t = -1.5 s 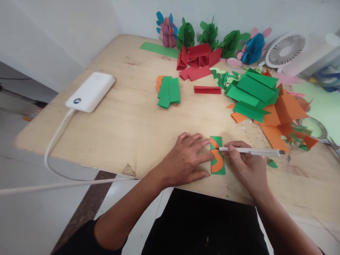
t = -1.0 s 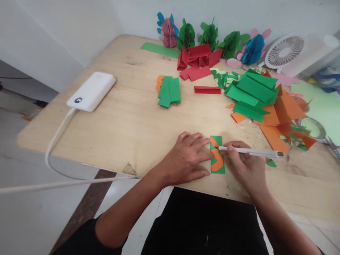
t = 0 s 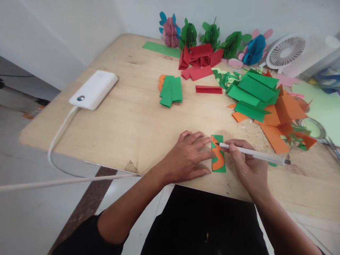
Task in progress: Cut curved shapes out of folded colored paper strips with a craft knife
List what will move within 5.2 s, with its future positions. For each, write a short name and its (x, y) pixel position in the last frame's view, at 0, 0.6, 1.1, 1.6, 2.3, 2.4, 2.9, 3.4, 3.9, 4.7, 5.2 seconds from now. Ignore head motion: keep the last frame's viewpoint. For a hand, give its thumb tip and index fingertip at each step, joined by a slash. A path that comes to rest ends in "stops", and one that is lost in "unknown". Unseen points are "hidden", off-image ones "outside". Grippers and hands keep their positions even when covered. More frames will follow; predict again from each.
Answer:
white pen-shaped craft tool: (253, 153) (236, 187) (235, 188) (236, 189) (250, 172) (248, 171) (247, 171) (248, 172) (251, 175) (254, 181) (259, 184)
left hand: (210, 172)/(214, 158) (210, 172)/(215, 156) (208, 186)/(215, 169) (204, 186)/(215, 169) stops
right hand: (229, 146)/(225, 145) (225, 171)/(219, 161) (225, 172)/(219, 161) (225, 172)/(218, 161) (225, 163)/(221, 157) (224, 163)/(220, 158) (224, 161)/(218, 158) (224, 161)/(219, 159) (227, 164)/(222, 161) (230, 169)/(224, 166) (234, 168)/(228, 160)

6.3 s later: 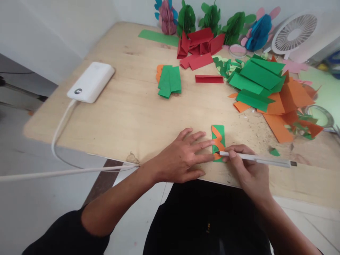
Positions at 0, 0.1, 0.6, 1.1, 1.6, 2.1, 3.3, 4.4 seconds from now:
white pen-shaped craft tool: (257, 159) (255, 157) (253, 156) (253, 155) (256, 154) (259, 152) (248, 175) (254, 173)
left hand: (204, 174)/(216, 159) (204, 174)/(216, 159) (204, 174)/(216, 159) (204, 173)/(216, 159) (204, 173)/(215, 159) (204, 173)/(215, 159) (215, 147)/(213, 142) (211, 146)/(214, 147)
right hand: (229, 152)/(225, 154) (228, 152)/(225, 154) (227, 151)/(223, 158) (227, 150)/(223, 158) (230, 148)/(225, 157) (233, 145)/(229, 153) (236, 161)/(232, 150) (250, 161)/(242, 148)

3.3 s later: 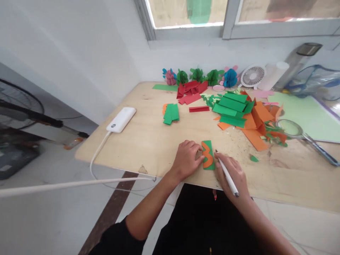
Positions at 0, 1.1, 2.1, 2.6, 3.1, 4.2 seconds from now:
white pen-shaped craft tool: (227, 174) (233, 173) (232, 171) (228, 175) (231, 176) (235, 179)
orange curved paper template: (208, 155) (209, 159) (212, 159) (218, 160) (220, 157) (223, 158)
folded green paper strip: (208, 155) (208, 155) (208, 155) (208, 155) hidden (170, 115)
left hand: (204, 157)/(202, 153) (203, 157)/(204, 157) (206, 152)/(203, 148) (209, 150)/(210, 147) unknown
right hand: (217, 164)/(213, 156) (227, 162)/(221, 153) (225, 162)/(220, 155) (222, 164)/(219, 159) (224, 164)/(223, 159) (227, 164)/(225, 159)

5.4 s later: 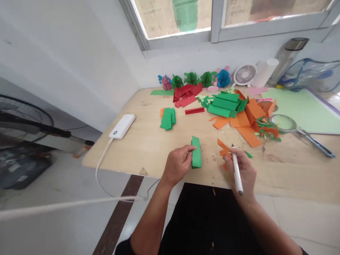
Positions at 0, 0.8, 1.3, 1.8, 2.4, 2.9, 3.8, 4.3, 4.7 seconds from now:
white pen-shaped craft tool: (237, 171) (206, 170) (203, 168) (201, 184) (224, 168) (225, 169) (224, 179) (231, 175) (235, 175)
orange curved paper template: (224, 150) (197, 159) (196, 160) (194, 156) (197, 161) (198, 162) (199, 155) (206, 157) (207, 158)
folded green paper strip: (196, 152) (186, 161) (182, 163) (179, 155) (206, 148) (208, 149) (200, 155) (203, 159) (205, 158)
left hand: (189, 152)/(197, 148) (184, 163)/(188, 162) (182, 165)/(184, 163) (189, 161)/(190, 154) (194, 160)/(194, 158) (193, 160)/(194, 162) (197, 150)/(192, 147) (203, 155)/(200, 148) (204, 157)/(199, 151)
right hand: (224, 156)/(226, 152) (205, 163)/(200, 157) (204, 161)/(199, 156) (199, 170)/(195, 167) (218, 157)/(217, 155) (218, 157)/(218, 155) (207, 166)/(210, 161) (208, 162)/(213, 156) (211, 162)/(217, 156)

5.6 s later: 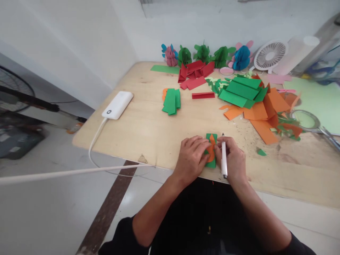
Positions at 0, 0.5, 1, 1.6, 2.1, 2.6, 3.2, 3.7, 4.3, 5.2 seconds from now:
white pen-shaped craft tool: (224, 157) (223, 164) (219, 161) (219, 159) (219, 158) (219, 158) (217, 159) stops
left hand: (208, 154)/(212, 146) (207, 155)/(211, 153) (204, 160)/(211, 151) (206, 159)/(207, 156) (209, 161)/(206, 160) (210, 161)/(207, 159) (210, 162)/(207, 160) (209, 161)/(206, 160) (208, 162)/(206, 160) (207, 163)/(210, 156)
right hand: (215, 146)/(216, 143) (218, 155)/(215, 148) (218, 156)/(211, 146) (216, 154)/(211, 144) (216, 154)/(212, 143) (217, 153)/(212, 144) (215, 154)/(209, 146) stops

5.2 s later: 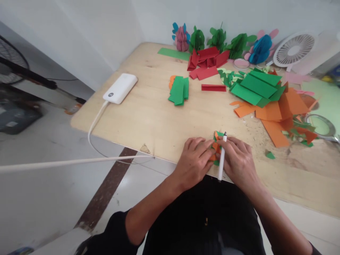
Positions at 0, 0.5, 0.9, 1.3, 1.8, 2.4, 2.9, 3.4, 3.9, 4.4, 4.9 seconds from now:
left hand: (213, 160)/(216, 154) (211, 160)/(216, 155) (211, 160)/(215, 155) (210, 160)/(215, 154) (211, 159)/(215, 155) (212, 151)/(213, 150) (213, 152)/(214, 148) (212, 154)/(215, 146) (211, 160)/(213, 156) (211, 163)/(214, 160) (211, 166)/(214, 161)

